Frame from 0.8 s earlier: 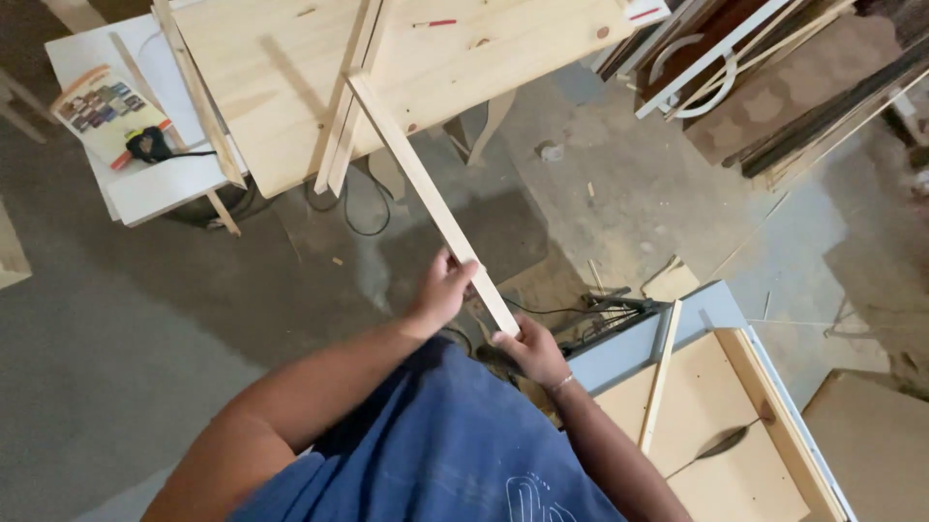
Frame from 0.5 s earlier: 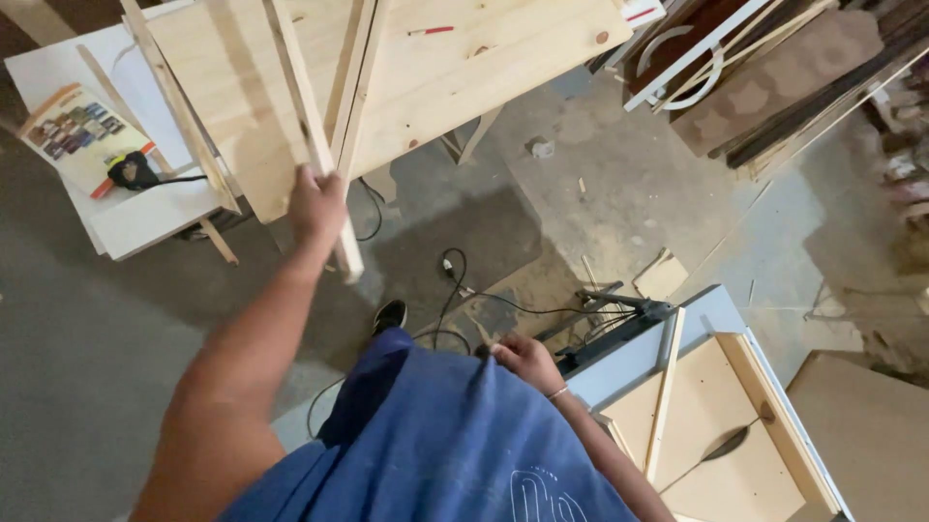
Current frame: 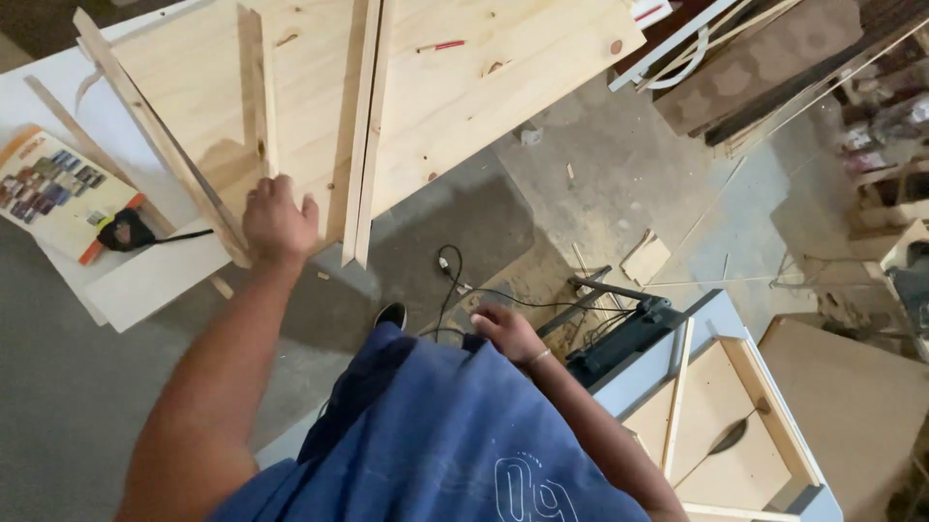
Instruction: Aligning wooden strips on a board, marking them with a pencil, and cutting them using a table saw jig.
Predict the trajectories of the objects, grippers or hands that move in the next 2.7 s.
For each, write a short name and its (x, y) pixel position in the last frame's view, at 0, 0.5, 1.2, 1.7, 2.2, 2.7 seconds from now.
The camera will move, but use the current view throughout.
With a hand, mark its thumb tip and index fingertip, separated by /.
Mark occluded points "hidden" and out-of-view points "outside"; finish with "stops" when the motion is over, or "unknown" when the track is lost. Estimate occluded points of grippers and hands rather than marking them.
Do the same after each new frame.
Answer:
short mitered wooden strip: (267, 138) (255, 154) (255, 154) (255, 154) hidden hidden
long pale wooden strip: (363, 109) (371, 111) (375, 160) (394, 191) (583, 300) (689, 324)
long pale wooden strip: (376, 109) (382, 109) (408, 154) (429, 175) hidden hidden
left hand: (311, 203)/(288, 197) (372, 257)/(362, 253) (397, 209)/(400, 234) (437, 256)/(442, 281) (633, 344)/(617, 316) (705, 363)/(694, 340)
right hand: (469, 318)/(471, 315) (376, 255)/(377, 254) (422, 252)/(420, 259) (458, 326)/(457, 309) (606, 490)/(604, 474) (688, 494)/(691, 504)

